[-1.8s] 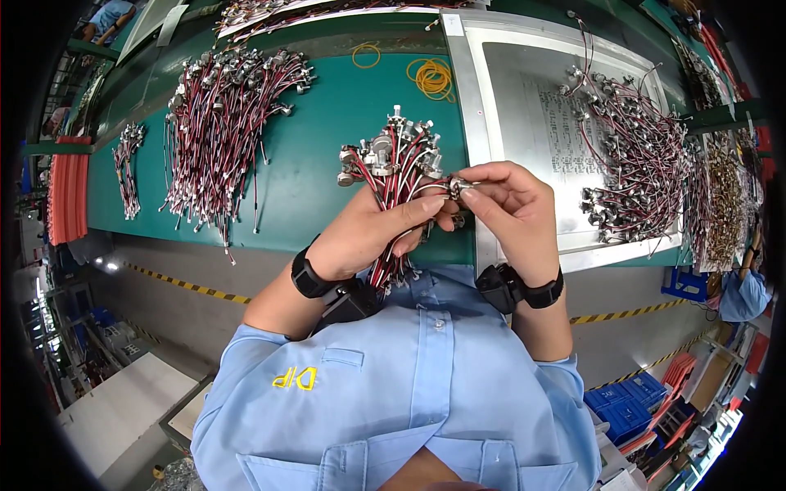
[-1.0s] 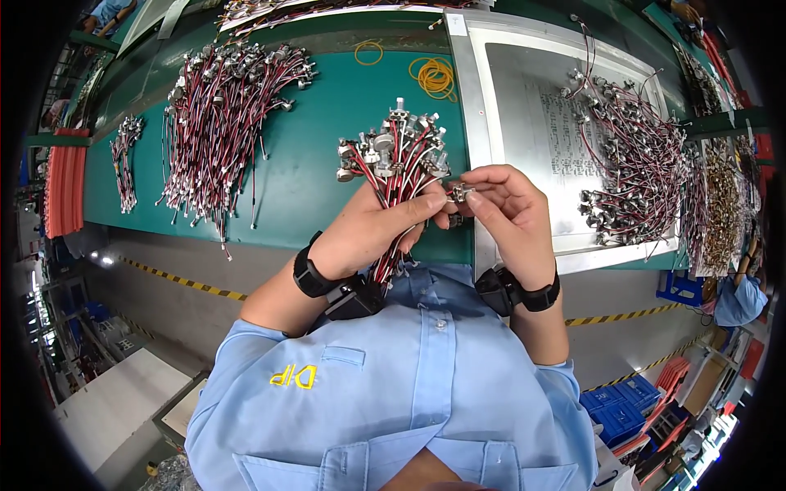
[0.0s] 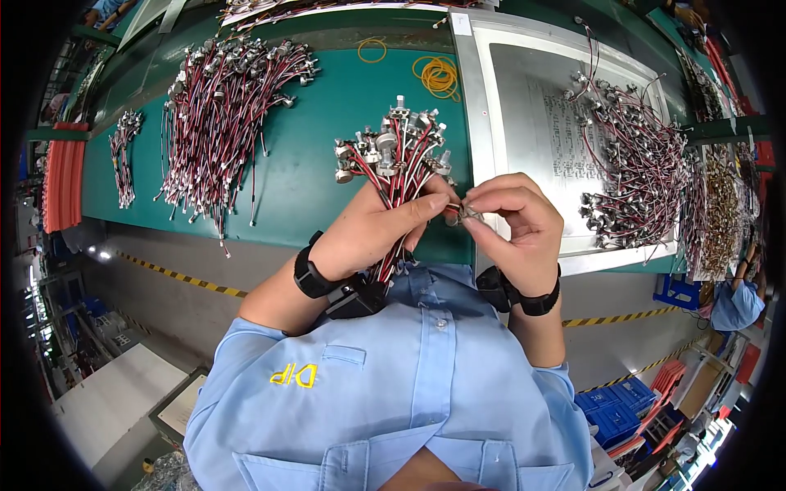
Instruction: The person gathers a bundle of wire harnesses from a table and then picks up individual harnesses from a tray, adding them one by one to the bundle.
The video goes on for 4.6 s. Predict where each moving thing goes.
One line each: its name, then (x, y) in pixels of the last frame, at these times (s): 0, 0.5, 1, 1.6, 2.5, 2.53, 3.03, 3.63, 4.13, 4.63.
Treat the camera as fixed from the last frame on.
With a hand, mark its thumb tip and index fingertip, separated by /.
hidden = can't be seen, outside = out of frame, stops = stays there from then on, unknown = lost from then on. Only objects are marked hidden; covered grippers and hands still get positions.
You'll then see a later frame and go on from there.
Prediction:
bundle of red, white and black wire harnesses: (394, 182) (403, 192) (397, 188) (394, 188) (404, 196) (402, 195) stops
left hand: (444, 199)/(450, 205) (451, 216)/(461, 211) (443, 209)/(443, 213) (439, 202)/(441, 211) (431, 207)/(444, 234) (430, 205)/(443, 234) (436, 191)/(443, 220) (442, 192)/(449, 218) (445, 199)/(450, 213) (442, 204)/(457, 217)
right hand: (477, 218)/(480, 209) (458, 203)/(460, 179) (476, 217)/(479, 181) (478, 223)/(485, 196) (457, 205)/(458, 175) (457, 206)/(458, 177) (473, 207)/(471, 180) (475, 208)/(468, 186) (476, 225)/(488, 202) (485, 230)/(486, 214)

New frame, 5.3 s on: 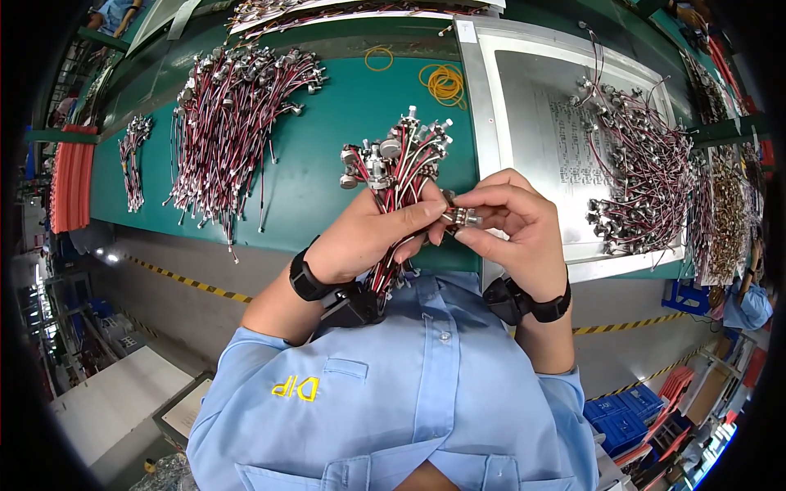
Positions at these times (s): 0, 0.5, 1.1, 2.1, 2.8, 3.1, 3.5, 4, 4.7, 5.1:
bundle of red, white and black wire harnesses: (397, 194) (400, 199) (399, 196) (392, 192) (395, 192) (393, 192) (395, 193) (398, 192) (415, 203) (408, 200)
left hand: (439, 203)/(440, 217) (447, 214)/(444, 226) (453, 211)/(461, 215) (440, 198)/(438, 206) (445, 211)/(443, 216) (443, 211)/(441, 215) (445, 213)/(443, 214) (417, 195)/(431, 199) (448, 223)/(469, 221) (433, 182)/(454, 200)
right hand: (465, 230)/(466, 195) (469, 234)/(468, 205) (485, 270)/(488, 255) (475, 205)/(470, 177) (479, 206)/(467, 186) (478, 212)/(468, 191) (477, 229)/(483, 210) (455, 275)/(460, 258) (441, 203)/(445, 196) (462, 228)/(468, 223)

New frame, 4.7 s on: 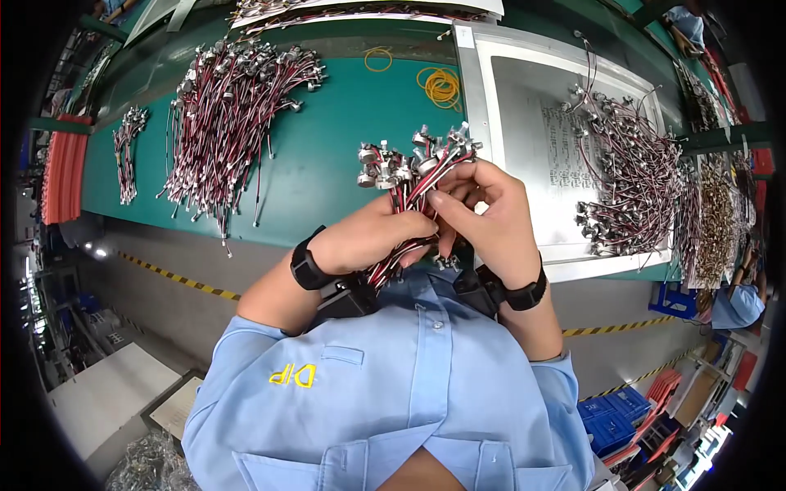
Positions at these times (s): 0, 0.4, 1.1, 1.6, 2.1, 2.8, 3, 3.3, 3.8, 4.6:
bundle of red, white and black wire harnesses: (411, 200) (405, 196) (404, 194) (408, 200) (394, 189) (395, 195) (396, 193) (395, 193) (392, 192) (401, 203)
left hand: (443, 220)/(463, 218) (430, 180)/(449, 198) (437, 184)/(450, 208) (447, 196)/(454, 214) (444, 209)/(440, 207) (439, 204)/(437, 206) (438, 204)/(436, 207) (438, 204)/(436, 207) (435, 203)/(433, 206) (435, 204)/(440, 235)
right hand: (437, 201)/(440, 194) (456, 226)/(462, 221) (473, 207)/(470, 180) (488, 204)/(490, 171) (492, 209)/(486, 187) (491, 191)/(477, 180) (491, 191)/(478, 177) (490, 190)/(476, 177) (491, 193)/(478, 185) (490, 181)/(481, 175)

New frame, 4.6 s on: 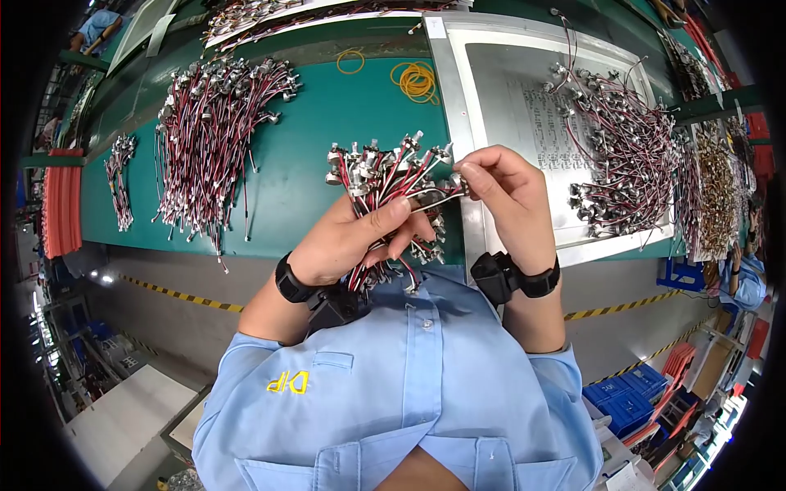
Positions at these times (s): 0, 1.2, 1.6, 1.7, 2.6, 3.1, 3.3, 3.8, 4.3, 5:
bundle of red, white and black wire harnesses: (378, 205) (373, 199) (373, 198) (373, 198) (364, 196) stops
left hand: (411, 203)/(423, 233) (408, 201)/(411, 210) (408, 200)/(412, 210) (408, 200)/(411, 210) (403, 194)/(407, 203) (403, 196)/(410, 194) (405, 201)/(416, 200) (396, 188)/(413, 214) (395, 176)/(416, 202) (400, 183)/(413, 195)
right hand: (468, 172)/(459, 167) (481, 175)/(480, 181) (483, 173)/(480, 179) (482, 174)/(481, 181) (480, 213)/(495, 179) (482, 226)/(495, 174) (484, 245)/(477, 199) (458, 204)/(463, 168) (466, 207)/(468, 177) (472, 201)/(477, 162)

